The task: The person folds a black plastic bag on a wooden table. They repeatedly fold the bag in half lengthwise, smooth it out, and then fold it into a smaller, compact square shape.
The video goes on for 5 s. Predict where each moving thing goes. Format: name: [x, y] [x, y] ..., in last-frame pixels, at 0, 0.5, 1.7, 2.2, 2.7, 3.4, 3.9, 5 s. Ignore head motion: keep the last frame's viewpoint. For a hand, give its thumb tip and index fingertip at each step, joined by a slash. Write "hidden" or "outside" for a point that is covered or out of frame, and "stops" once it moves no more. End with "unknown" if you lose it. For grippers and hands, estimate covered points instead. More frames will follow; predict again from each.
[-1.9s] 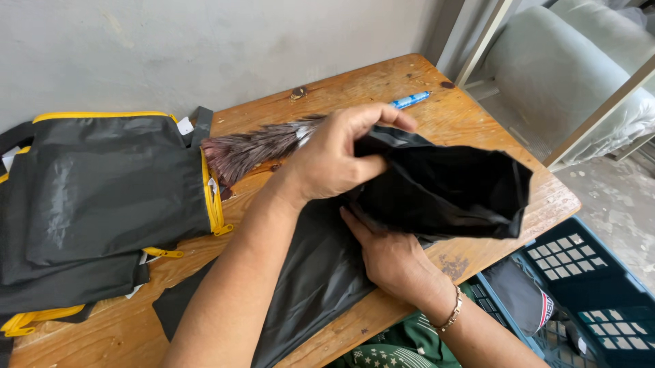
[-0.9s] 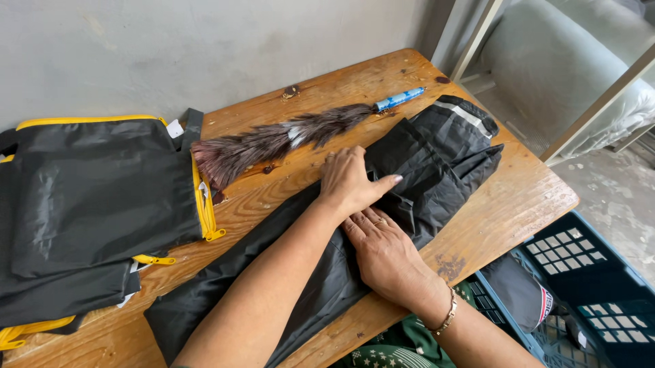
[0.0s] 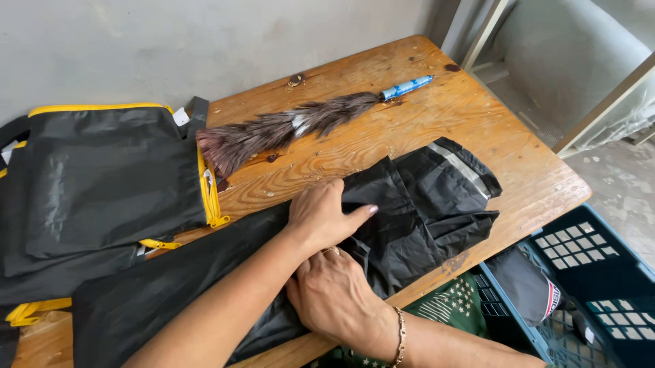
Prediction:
black rain garment with reflective stripe: [281, 302] [315, 274] [316, 281] [312, 275] [311, 273] [306, 274] [305, 274] [310, 268]
left hand: [374, 208]/[340, 198] [364, 215]/[337, 215] [371, 223]/[363, 208] [360, 211]/[368, 211] [368, 211]/[372, 228] [376, 239]/[394, 193] [377, 244]/[386, 229] [369, 234]/[360, 192]
right hand: [286, 276]/[297, 258] [367, 241]/[353, 201] [366, 248]/[356, 232] [375, 249]/[362, 232] [373, 248]/[363, 225] [380, 244]/[371, 239] [377, 246]/[369, 232] [366, 225]/[367, 190]

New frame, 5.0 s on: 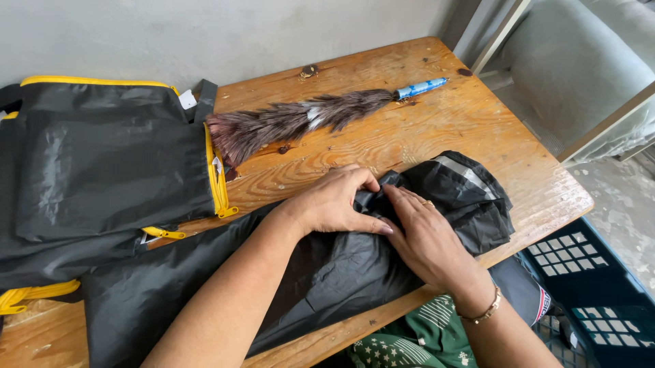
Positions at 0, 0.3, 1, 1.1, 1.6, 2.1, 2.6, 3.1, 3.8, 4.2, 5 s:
black rain garment with reflective stripe: [322, 266] [318, 264] [319, 264] [319, 265] [324, 268] [329, 272] [330, 281] [332, 281] [330, 264] [330, 259] [322, 258]
left hand: [388, 234]/[377, 191] [387, 187]/[333, 184] [374, 194]/[365, 211] [371, 191]/[363, 203] [370, 192]/[359, 168] [372, 184]/[364, 149] [407, 259]/[383, 194] [402, 241]/[385, 190] [394, 218]/[375, 170] [393, 211]/[371, 170] [382, 213]/[365, 167]
right hand: [380, 225]/[382, 189] [386, 228]/[390, 213] [387, 225]/[391, 181] [368, 239]/[381, 180] [377, 229]/[374, 197] [378, 224]/[375, 216] [392, 211]/[389, 209] [430, 282]/[392, 226] [438, 245]/[406, 187] [431, 218]/[449, 181] [426, 249]/[425, 252]

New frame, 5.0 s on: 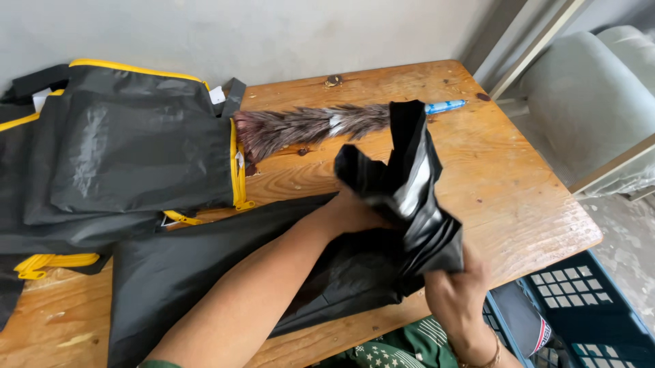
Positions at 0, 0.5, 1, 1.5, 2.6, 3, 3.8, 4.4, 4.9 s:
black rain garment with reflective stripe: [333, 261] [297, 266] [298, 268] [282, 271] [289, 269] [366, 253] [335, 264] [328, 268] [324, 265]
left hand: [394, 223]/[382, 178] [378, 208]/[378, 189] [371, 195]/[375, 189] [372, 154]/[344, 178] [357, 192]/[359, 189] [437, 167]/[434, 167] [379, 186]/[367, 186] [340, 210]/[343, 205] [344, 220]/[363, 207]
right hand: [437, 262]/[436, 265] [373, 288]/[351, 258] [369, 291]/[337, 255] [366, 304]/[330, 265] [333, 310]/[346, 235] [453, 257]/[460, 203] [429, 258]/[405, 239] [424, 293]/[398, 228] [374, 275]/[356, 256]

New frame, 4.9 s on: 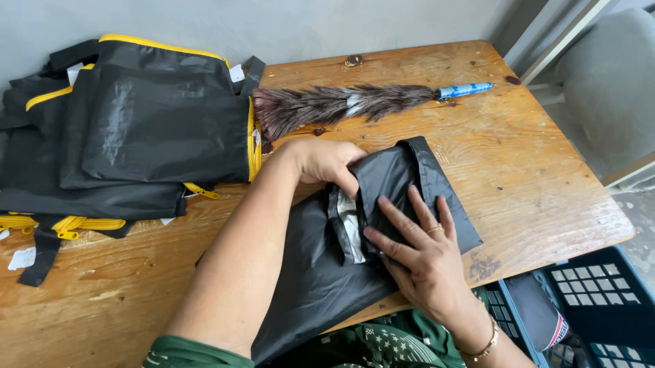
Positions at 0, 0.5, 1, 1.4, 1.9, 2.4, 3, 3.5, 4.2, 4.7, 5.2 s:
black rain garment with reflective stripe: [333, 240] [336, 240] [336, 237] [336, 240] [335, 243] [335, 245] [331, 244] [331, 241] [364, 244] [363, 249] [358, 260]
left hand: [355, 198]/[375, 186] [370, 181]/[363, 178] [380, 187]/[371, 147] [386, 165]/[365, 165] [380, 171]/[371, 169] [376, 167]/[359, 165] [358, 166]/[370, 161] [348, 209]/[359, 168] [353, 199]/[382, 186] [351, 211]/[393, 199] [382, 221]/[392, 202]
right hand: [381, 251]/[364, 232] [389, 259]/[366, 238] [358, 271]/[383, 258] [359, 269]/[383, 258] [357, 267]/[412, 204] [397, 237]/[390, 217] [337, 263]/[356, 225] [356, 254]/[356, 218] [397, 230]/[379, 206] [397, 279]/[378, 230] [411, 325]/[360, 270]

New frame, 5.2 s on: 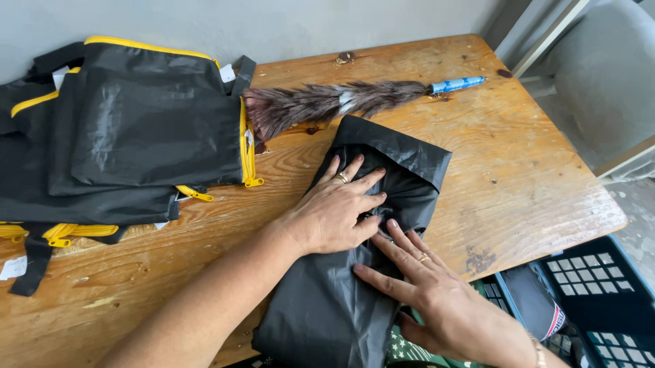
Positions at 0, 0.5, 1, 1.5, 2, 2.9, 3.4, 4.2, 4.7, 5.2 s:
black rain garment with reflective stripe: [353, 258] [353, 246] [356, 257] [362, 235] [341, 202] [341, 180] [362, 214] [362, 223] [359, 216] [359, 213]
left hand: [376, 218]/[385, 198] [380, 209]/[386, 178] [413, 228]/[389, 164] [329, 205]/[395, 118] [443, 186]/[418, 184] [462, 119]/[457, 142] [499, 71]/[421, 80] [399, 153]/[383, 128] [452, 93]/[408, 51] [382, 144]/[380, 144]
right hand: [408, 320]/[354, 267] [391, 187]/[393, 147] [402, 210]/[391, 157] [448, 213]/[452, 165] [474, 204]/[495, 160] [477, 191]/[526, 140] [460, 209]/[441, 168] [426, 239]/[464, 158] [460, 221]/[426, 196] [461, 207]/[487, 160]

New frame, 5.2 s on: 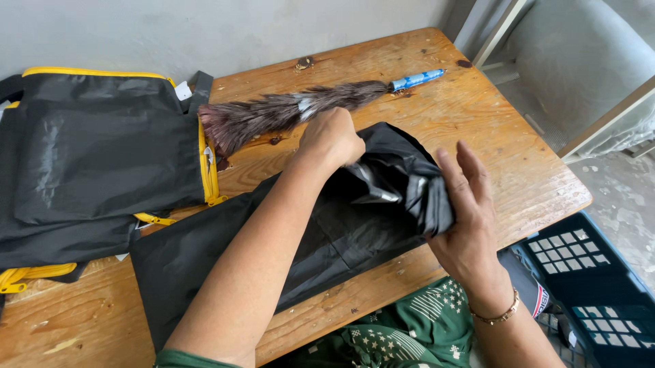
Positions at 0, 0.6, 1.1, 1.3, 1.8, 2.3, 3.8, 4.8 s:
black rain garment with reflective stripe: [325, 220] [325, 220] [329, 221] [330, 221] [328, 223] [331, 228] [293, 205] [335, 236]
left hand: [344, 147]/[343, 147] [386, 178]/[391, 157] [388, 172]/[392, 157] [394, 174]/[388, 158] [363, 132]/[350, 118] [372, 145]/[363, 148] [421, 172]/[409, 145] [414, 201]/[401, 150]
right hand: [423, 203]/[441, 156] [434, 192]/[443, 146] [385, 192]/[459, 139] [417, 200]/[425, 150] [414, 217]/[381, 191] [414, 223]/[379, 199] [402, 233]/[385, 201] [427, 207]/[450, 172]

